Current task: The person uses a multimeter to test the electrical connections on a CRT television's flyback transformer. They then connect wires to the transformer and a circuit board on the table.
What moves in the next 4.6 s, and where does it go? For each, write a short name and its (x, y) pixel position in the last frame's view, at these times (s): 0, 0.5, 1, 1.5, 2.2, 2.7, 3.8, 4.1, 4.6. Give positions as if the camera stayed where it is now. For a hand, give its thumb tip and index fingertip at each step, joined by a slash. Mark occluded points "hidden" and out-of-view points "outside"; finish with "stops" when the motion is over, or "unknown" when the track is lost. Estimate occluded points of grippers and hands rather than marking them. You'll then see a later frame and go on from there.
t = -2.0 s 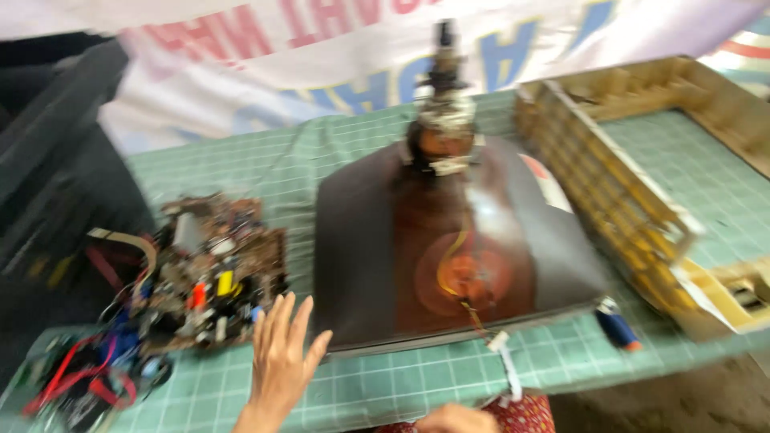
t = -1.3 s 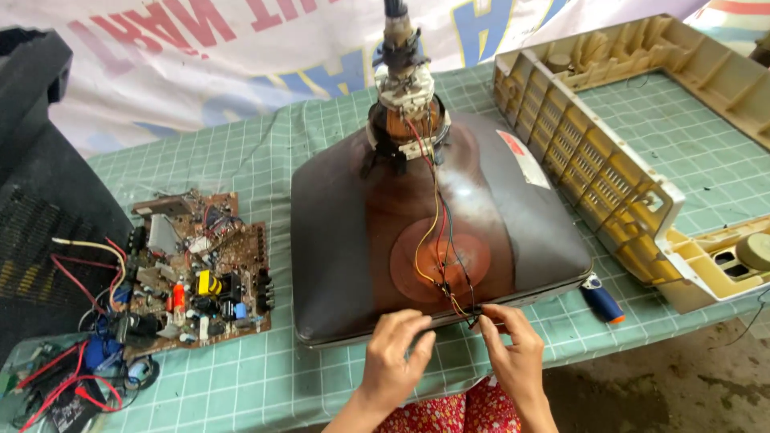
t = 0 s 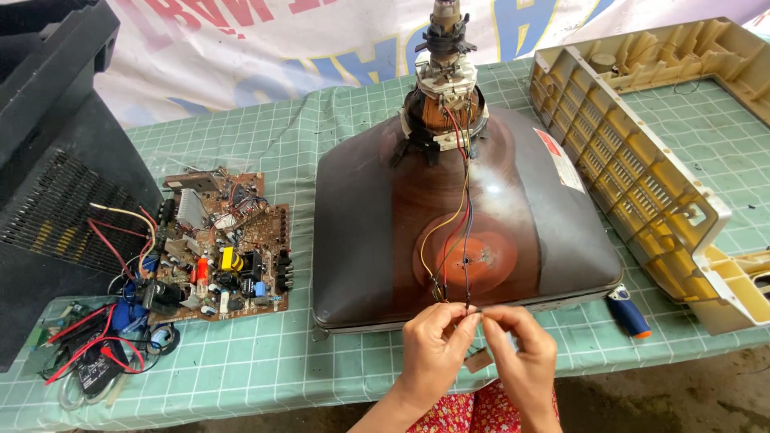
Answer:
multicolored yoke wires with white connector: (456, 265) (451, 264) (453, 261) (454, 260) (448, 243) (437, 252) (444, 244) stops
left hand: (474, 316)/(472, 314) (465, 317)/(464, 316) (466, 316)/(466, 312) (465, 319)/(466, 322) (459, 328)/(462, 359) (466, 364)/(460, 384) (485, 291)/(490, 297) (486, 292)/(483, 301) (483, 289)/(476, 305)
right hand: (486, 322)/(485, 318) (471, 305)/(469, 302) (472, 309)/(469, 307) (474, 308)/(467, 311) (473, 277)/(479, 301) (492, 258)/(511, 278) (489, 323)/(483, 321) (489, 324)/(482, 327) (483, 334)/(483, 344)

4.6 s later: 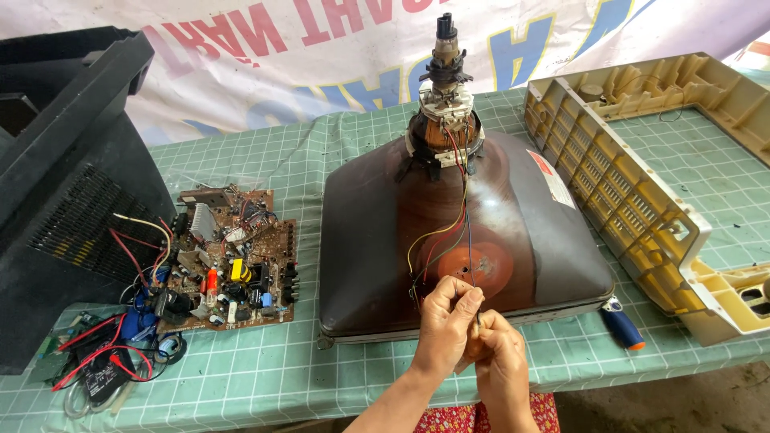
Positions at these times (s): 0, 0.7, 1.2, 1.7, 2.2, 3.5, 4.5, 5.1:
multicolored yoke wires with white connector: (445, 248) (443, 250) (445, 249) (439, 245) (447, 252) (449, 262) (441, 259) (448, 264)
left hand: (479, 291)/(473, 306) (474, 288)/(476, 299) (481, 291)/(481, 300) (469, 282)/(465, 296) (468, 305)/(474, 304) (454, 339)/(450, 345) (431, 351)/(441, 374) (433, 342)/(447, 345)
right hand: (480, 335)/(480, 345) (482, 324)/(480, 316) (484, 320)/(480, 328) (454, 349)/(450, 360) (490, 326)/(492, 319) (469, 300)/(456, 301) (458, 289)/(456, 304) (458, 323)/(449, 320)

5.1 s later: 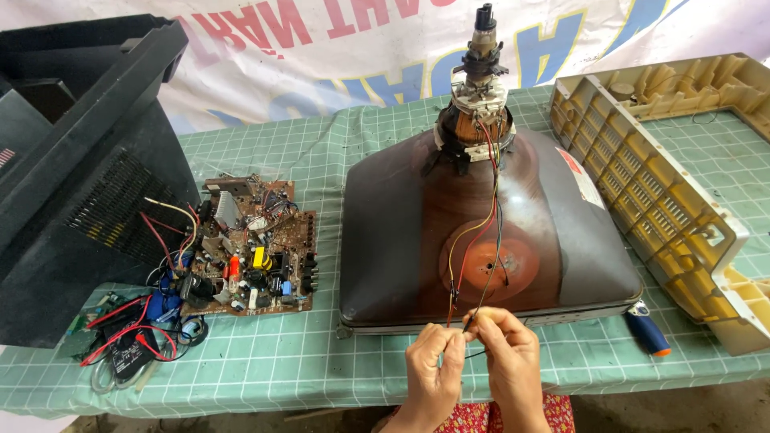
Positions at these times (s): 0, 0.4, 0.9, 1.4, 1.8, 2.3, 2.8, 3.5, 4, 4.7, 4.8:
left hand: (459, 337)/(472, 341) (469, 339)/(474, 336) (469, 338)/(473, 336) (466, 342)/(476, 352) (466, 344)/(475, 360) (474, 334)/(480, 337) (482, 331)/(482, 340) (478, 330)/(482, 344) (480, 332)/(478, 346) stops
right hand: (482, 320)/(472, 317) (484, 324)/(475, 329) (481, 331)/(474, 315) (486, 332)/(473, 316) (481, 332)/(472, 331) (490, 328)/(485, 328) (497, 332)/(495, 323) (492, 331)/(485, 334) (495, 327)/(489, 329) (495, 322)/(496, 318) (496, 322)/(495, 318)

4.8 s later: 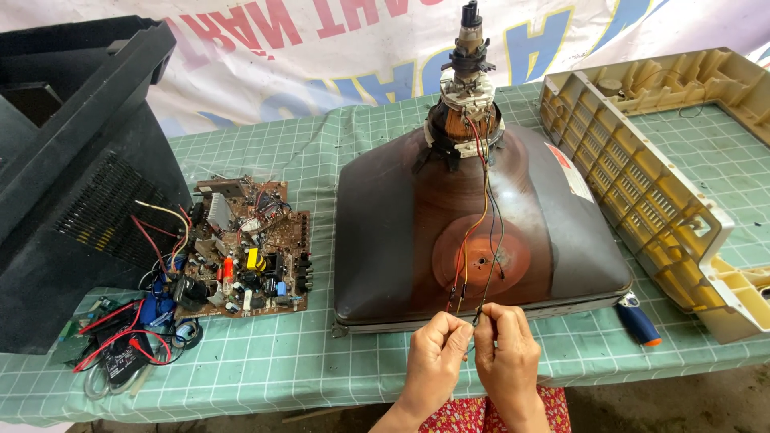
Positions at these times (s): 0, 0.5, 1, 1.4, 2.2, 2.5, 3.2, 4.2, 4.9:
multicolored yoke wires with white connector: (473, 260) (460, 260) (468, 260) (467, 260) (459, 262) (458, 261) (459, 261) (462, 248) (457, 257)
left hand: (469, 327)/(466, 342) (467, 353)/(465, 367) (461, 335)/(465, 346) (465, 338)/(468, 352) (464, 342)/(468, 347) (464, 345)/(468, 349) (457, 344)/(459, 362) (448, 335)/(438, 369) (452, 366)/(456, 401)
right hand: (487, 316)/(486, 312) (548, 287)/(544, 283) (475, 340)/(471, 330) (477, 335)/(476, 327) (478, 341)/(477, 335) (479, 339)/(479, 339) (503, 317)/(483, 314) (481, 267)/(494, 294) (494, 265)/(497, 300)

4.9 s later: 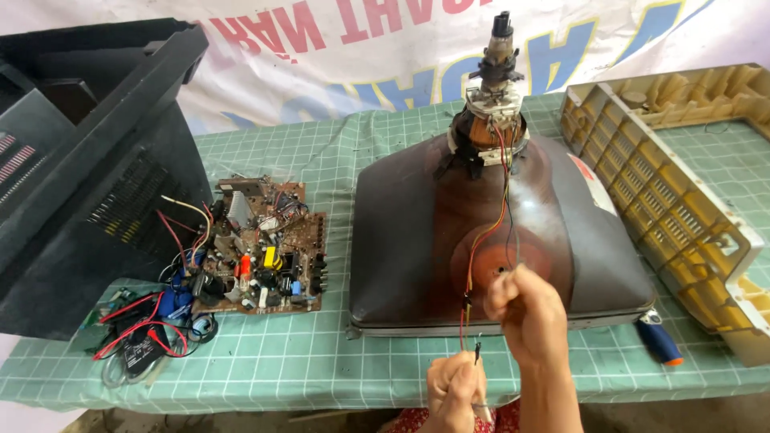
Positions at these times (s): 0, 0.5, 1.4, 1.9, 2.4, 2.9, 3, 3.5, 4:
left hand: (471, 369)/(473, 404) (489, 347)/(499, 347) (499, 356)/(503, 352) (504, 362)/(506, 358) (501, 360)/(499, 358) (504, 366)/(502, 354) (500, 359)/(497, 358) (468, 359)/(467, 348) (321, 355)/(323, 349)
right hand: (516, 269)/(517, 304) (528, 340)/(529, 322) (512, 364)/(511, 355) (516, 363)/(514, 362) (504, 364)/(502, 366) (504, 368)/(503, 364) (501, 363)/(500, 368) (489, 360)/(487, 359) (456, 368)/(453, 362)

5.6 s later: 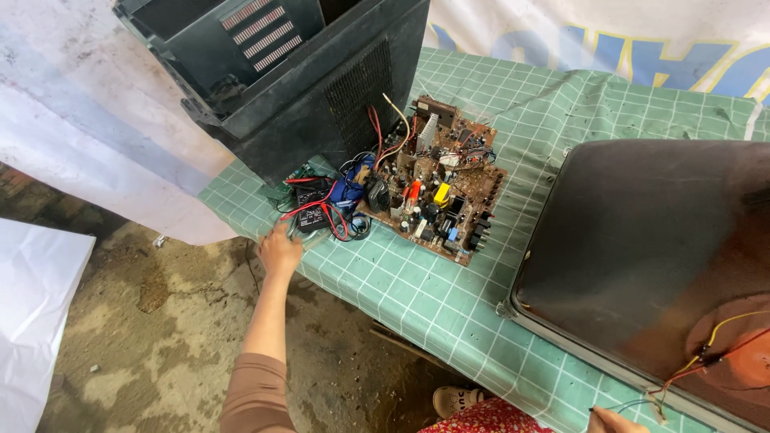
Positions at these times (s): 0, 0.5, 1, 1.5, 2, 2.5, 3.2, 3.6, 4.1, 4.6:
left hand: (296, 237)/(288, 225) (300, 244)/(297, 232) (283, 250)/(302, 237) (290, 241)/(302, 236) (288, 244)/(302, 235) (301, 233)/(293, 225) (301, 233)/(289, 237) (304, 234)/(292, 235) (310, 233)/(292, 233) (290, 236)/(281, 231)

